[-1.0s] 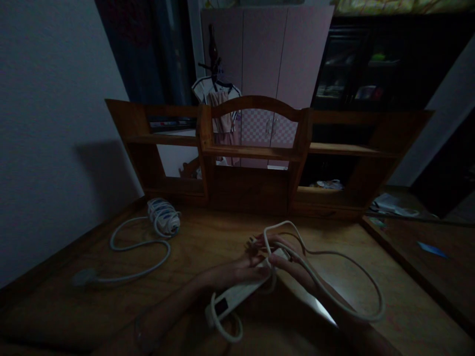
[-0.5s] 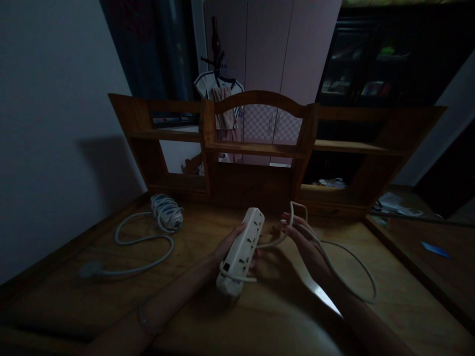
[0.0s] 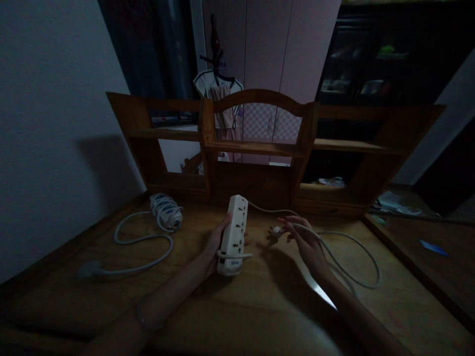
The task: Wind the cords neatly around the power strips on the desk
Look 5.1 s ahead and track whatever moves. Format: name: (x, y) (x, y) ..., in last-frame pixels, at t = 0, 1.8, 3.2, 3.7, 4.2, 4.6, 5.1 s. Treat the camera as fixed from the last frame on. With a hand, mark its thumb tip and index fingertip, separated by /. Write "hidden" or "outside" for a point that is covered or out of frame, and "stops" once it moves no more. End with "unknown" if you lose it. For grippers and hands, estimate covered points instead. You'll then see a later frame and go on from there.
white power strip with cream cord: (234, 235) (242, 251) (228, 235) (229, 242) (235, 251) (252, 256) (249, 267)
left hand: (229, 217)/(244, 226) (241, 223)/(250, 217) (226, 222)/(233, 212) (234, 219)/(243, 213) (224, 222)/(252, 218) (253, 262)/(254, 221) (247, 276)/(265, 254)
right hand: (291, 225)/(285, 222) (264, 258)/(259, 257) (381, 245)/(393, 228) (262, 259)/(253, 248) (253, 224)/(264, 235) (250, 230)/(255, 241) (248, 234)/(248, 234)

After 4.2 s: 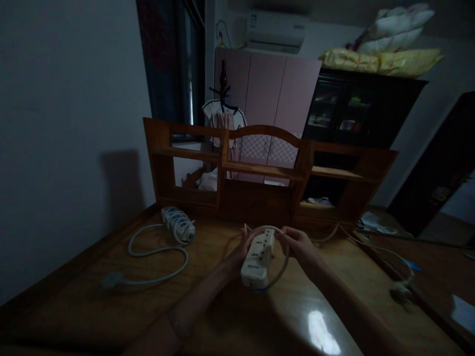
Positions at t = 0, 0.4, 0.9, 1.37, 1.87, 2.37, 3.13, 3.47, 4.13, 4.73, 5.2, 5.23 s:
white power strip with cream cord: (259, 257) (271, 263) (271, 271) (268, 280) (278, 303) (258, 258) (258, 247) (271, 279) (248, 234) (234, 227) (254, 235) (257, 237)
left hand: (250, 232)/(267, 230) (272, 268)/(268, 233) (270, 279)/(281, 261) (273, 289)/(290, 275) (265, 319)/(283, 315) (250, 256)/(268, 270) (257, 245)/(273, 246) (258, 256)/(273, 256) (253, 231)/(257, 239) (244, 226)/(242, 231) (259, 234)/(257, 243) (261, 236)/(260, 245)
right hand: (276, 233)/(282, 243) (270, 239)/(274, 249) (268, 243)/(267, 243) (275, 243)/(279, 245) (309, 226)/(308, 226) (285, 246)/(277, 242) (315, 240)/(308, 239) (307, 235)/(302, 239) (278, 255)/(279, 261) (282, 262)/(272, 260) (272, 282)/(268, 285) (271, 284)/(268, 287)

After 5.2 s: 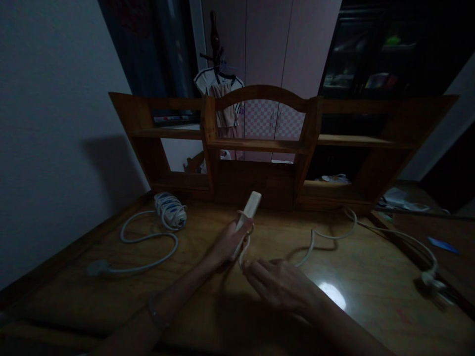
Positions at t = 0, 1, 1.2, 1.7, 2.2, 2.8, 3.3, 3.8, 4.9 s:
white power strip with cream cord: (244, 223) (280, 293) (256, 247) (246, 231) (247, 233) (245, 232) (247, 231) (248, 233) (251, 238)
left hand: (250, 222)/(251, 231) (262, 318)/(282, 310) (249, 242)/(275, 254) (241, 222)/(256, 223) (244, 221)/(258, 232) (240, 220)/(256, 228) (239, 217)/(260, 229) (241, 226)/(263, 229) (244, 224)/(264, 233)
right hand: (255, 278)/(254, 281) (281, 247)/(276, 251) (272, 237)/(270, 242) (264, 249)/(260, 228) (258, 262)/(258, 236) (260, 261)/(256, 238) (258, 258)/(263, 234) (262, 255)/(263, 234) (274, 241)/(271, 232)

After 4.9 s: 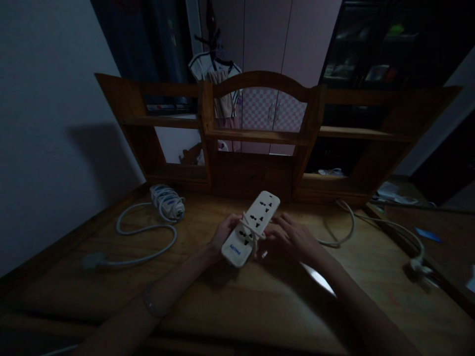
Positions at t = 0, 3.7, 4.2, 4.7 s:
white power strip with cream cord: (251, 228) (269, 261) (320, 290) (246, 252)
left hand: (244, 215)/(263, 223) (260, 279)/(265, 241) unknown

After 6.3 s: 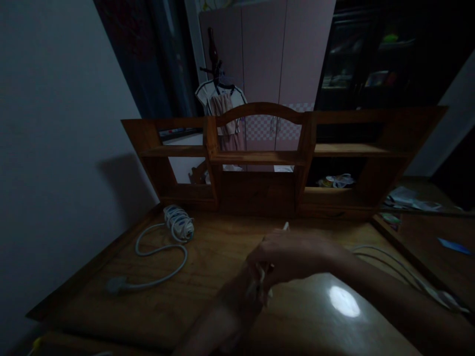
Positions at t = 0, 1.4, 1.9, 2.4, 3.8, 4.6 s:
white power strip with cream cord: (261, 282) (223, 268) (239, 282) (268, 293) (265, 280) (260, 270)
left hand: (264, 293)/(268, 278) (233, 254)/(225, 244) (250, 269)/(249, 264) (267, 312)/(264, 261) (253, 305)/(248, 251) (259, 279)/(249, 246)
right hand: (264, 290)/(260, 281) (268, 277)/(261, 277) (277, 282)/(271, 285) (269, 279)/(261, 286) unknown

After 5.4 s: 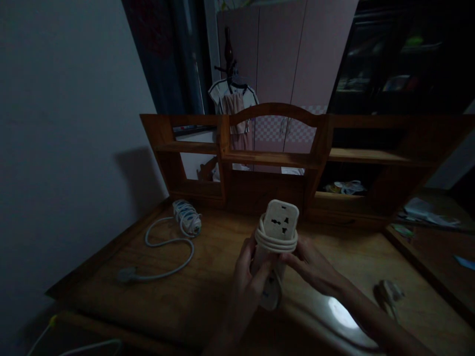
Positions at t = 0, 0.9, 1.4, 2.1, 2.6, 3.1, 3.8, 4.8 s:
white power strip with cream cord: (273, 252) (276, 246) (271, 252) (260, 246) (301, 303) (278, 267) (261, 258) (314, 328)
left hand: (275, 253)/(268, 231) (291, 277)/(264, 229) (287, 275)/(262, 237) (267, 270)/(253, 236) unknown
right hand: (279, 254)/(271, 240) (287, 231)/(283, 240) (281, 231)/(277, 244) (308, 262)/(298, 266) (300, 285)/(300, 280) unknown

